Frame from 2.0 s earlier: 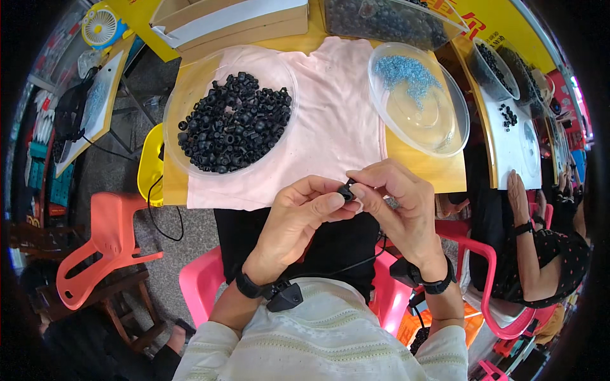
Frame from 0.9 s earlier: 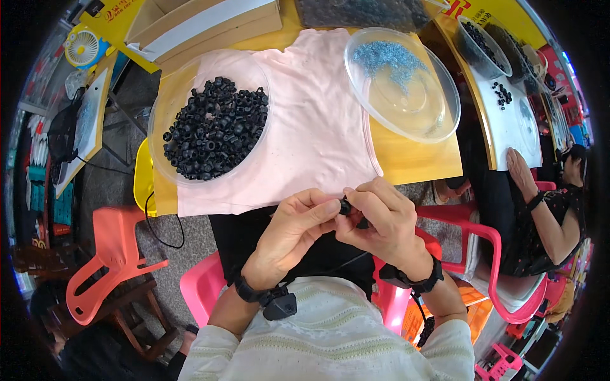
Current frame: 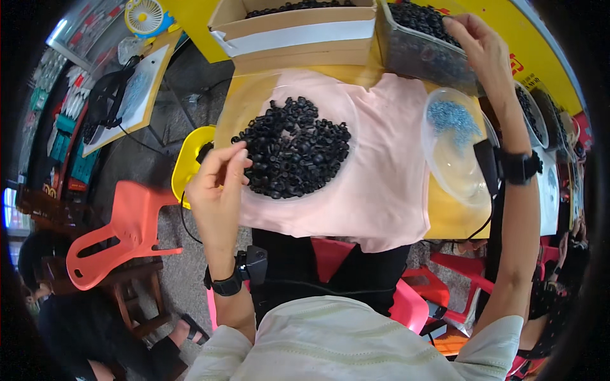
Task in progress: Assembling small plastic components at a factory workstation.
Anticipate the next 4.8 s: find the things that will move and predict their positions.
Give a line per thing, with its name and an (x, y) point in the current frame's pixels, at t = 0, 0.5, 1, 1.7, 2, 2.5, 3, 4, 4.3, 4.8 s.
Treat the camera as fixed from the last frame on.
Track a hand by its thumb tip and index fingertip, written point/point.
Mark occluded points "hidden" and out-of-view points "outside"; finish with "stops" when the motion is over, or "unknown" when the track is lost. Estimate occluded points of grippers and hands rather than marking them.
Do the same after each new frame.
round black plastic cord lock body: hidden hidden (306, 173) (373, 221) (368, 226) (369, 243) (364, 238) (333, 239) (334, 239) (343, 251)
small metal spring: hidden hidden hidden hidden hidden (383, 244) (367, 243) (335, 240) (337, 239) (346, 252)
left hand: (240, 155)/(242, 145) (282, 174)/(283, 159) (307, 183)/(306, 168) (366, 227)/(370, 211) (362, 232)/(368, 215) (361, 257)/(362, 232) (355, 247)/(359, 226) (325, 246)/(332, 230) (327, 247)/(334, 232) (338, 260)/(343, 245)
right hand: (452, 23)/(454, 25) (491, 103)/(492, 103) (485, 182)/(486, 179) (474, 179)/(477, 175) (455, 202)/(453, 186) (382, 253)/(384, 237) (374, 250)/(371, 232) (294, 147)/(298, 143) (303, 146)/(298, 141) (361, 161)/(361, 151)

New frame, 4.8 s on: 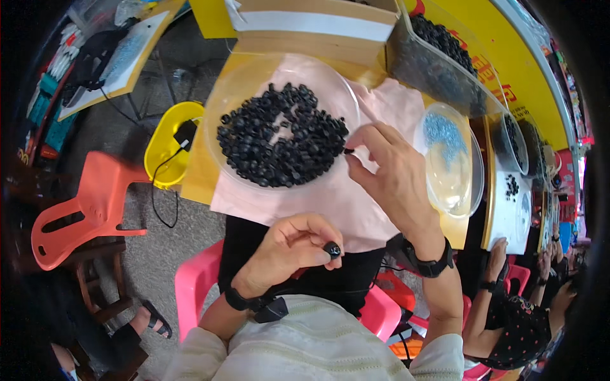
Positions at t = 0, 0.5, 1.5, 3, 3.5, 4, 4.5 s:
round black plastic cord lock body: (332, 250) (347, 251) (343, 232) (354, 239) (357, 239) (366, 236) (373, 235)
small metal spring: (335, 251) (349, 251) (345, 230) hidden hidden hidden hidden
small black plastic plunger: (348, 150) (373, 189) (371, 196) (365, 237) (368, 235) (378, 230) (379, 226)
left hand: (325, 258)/(332, 243) (342, 253)/(348, 244) (331, 237)/(343, 221) (348, 249)/(355, 232) (344, 242)/(355, 230) (354, 239)/(363, 229) (360, 232)/(368, 229)
right hand: (356, 159)/(358, 148) (391, 203)/(394, 190) (373, 204)/(376, 192) (366, 246)/(368, 233) (375, 245)/(371, 230) (384, 239)/(379, 223) (372, 247)/(386, 222)

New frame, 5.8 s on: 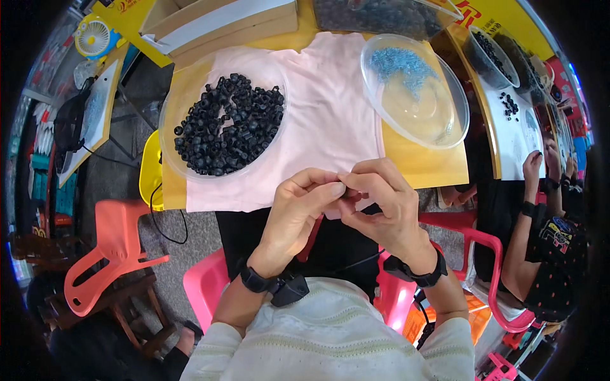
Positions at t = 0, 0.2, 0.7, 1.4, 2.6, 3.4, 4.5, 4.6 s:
round black plastic cord lock body: (345, 190) (343, 185) (342, 192) (339, 180) hidden (332, 181) (332, 184) (325, 182)
left hand: (334, 186)/(340, 178) (333, 184)/(339, 174) (329, 191)/(342, 187) (327, 184)/(340, 175) (329, 187)/(339, 185) (324, 183)/(331, 180) (323, 194)/(329, 183) (319, 189)/(325, 178)
right hand: (344, 201)/(347, 178) (341, 202)/(342, 170) (343, 207)/(340, 171) (340, 192)/(338, 159) (333, 185)/(354, 186) (341, 196)/(361, 176) (330, 196)/(335, 172) (330, 196)/(334, 171)

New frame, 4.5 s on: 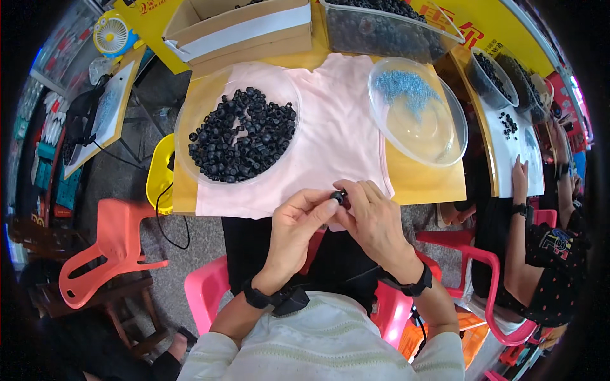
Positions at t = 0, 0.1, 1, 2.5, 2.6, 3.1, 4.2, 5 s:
round black plastic cord lock body: (337, 197) (331, 195) hidden hidden hidden (387, 124) hidden hidden
left hand: (328, 206)/(335, 196) (325, 201)/(330, 191) (333, 199)/(333, 188) (362, 205)/(360, 164) (353, 206)/(350, 169) (212, 146)/(207, 137) (239, 138)/(241, 120) (247, 144)/(241, 133)
right hand: (335, 208)/(340, 186) (335, 208)/(339, 185) (317, 173)/(315, 145) (324, 176)/(327, 150) (328, 177)/(335, 166) (379, 69)/(372, 127) (452, 144)/(456, 138) (428, 148)/(434, 149)

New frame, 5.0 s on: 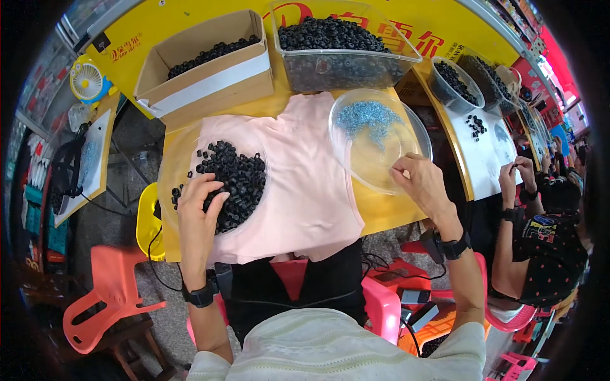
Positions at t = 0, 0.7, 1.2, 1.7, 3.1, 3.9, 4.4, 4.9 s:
round black plastic cord lock body: hidden (315, 230) (309, 222) hidden (286, 237) (270, 237) (276, 230) (277, 230)
small metal spring: hidden hidden (342, 192) hidden (297, 233) (285, 230) (279, 229) (279, 229)
left hand: (225, 197)/(218, 186) (314, 239)/(318, 225) (307, 232)/(311, 213) (310, 227)/(310, 217) (284, 247)/(281, 224) (267, 246)/(262, 231) (271, 238)/(267, 225) (274, 237)/(268, 207)
right hand: (395, 173)/(400, 172) (341, 176)/(343, 170) (344, 203)/(342, 195) (323, 229)/(323, 221) (307, 237)/(306, 228) (286, 250)/(272, 235) (224, 152)/(219, 145) (206, 155)/(205, 155)

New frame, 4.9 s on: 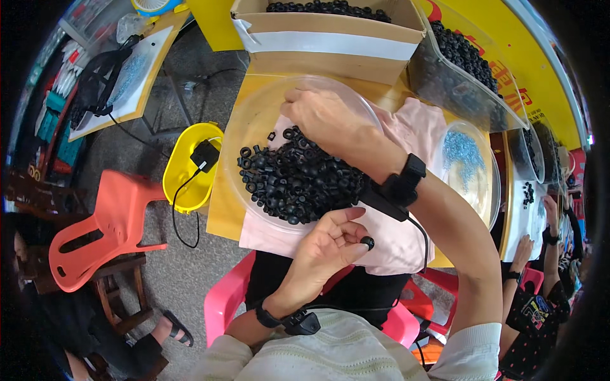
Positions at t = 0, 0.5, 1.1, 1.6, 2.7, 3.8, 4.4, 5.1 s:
round black plastic cord lock body: (367, 243) (361, 240) (396, 256) (399, 257) (404, 268) (404, 255) (403, 265) (396, 263)
small metal spring: (370, 243) (364, 240) (399, 255) hidden hidden hidden hidden hidden
left hand: (363, 250)/(362, 212) (354, 244)/(357, 214) (386, 262)/(396, 241) (388, 262)/(396, 248) (393, 261)/(404, 265) (394, 250)/(398, 247) (396, 263)/(408, 270) (385, 258)/(396, 270)
right hand: (297, 119)/(294, 118) (340, 129)/(341, 120) (425, 259)/(419, 247) (414, 261)/(415, 248) (401, 276)/(417, 260) (394, 266)/(411, 240) (395, 274)/(412, 251) (384, 269)/(400, 247)

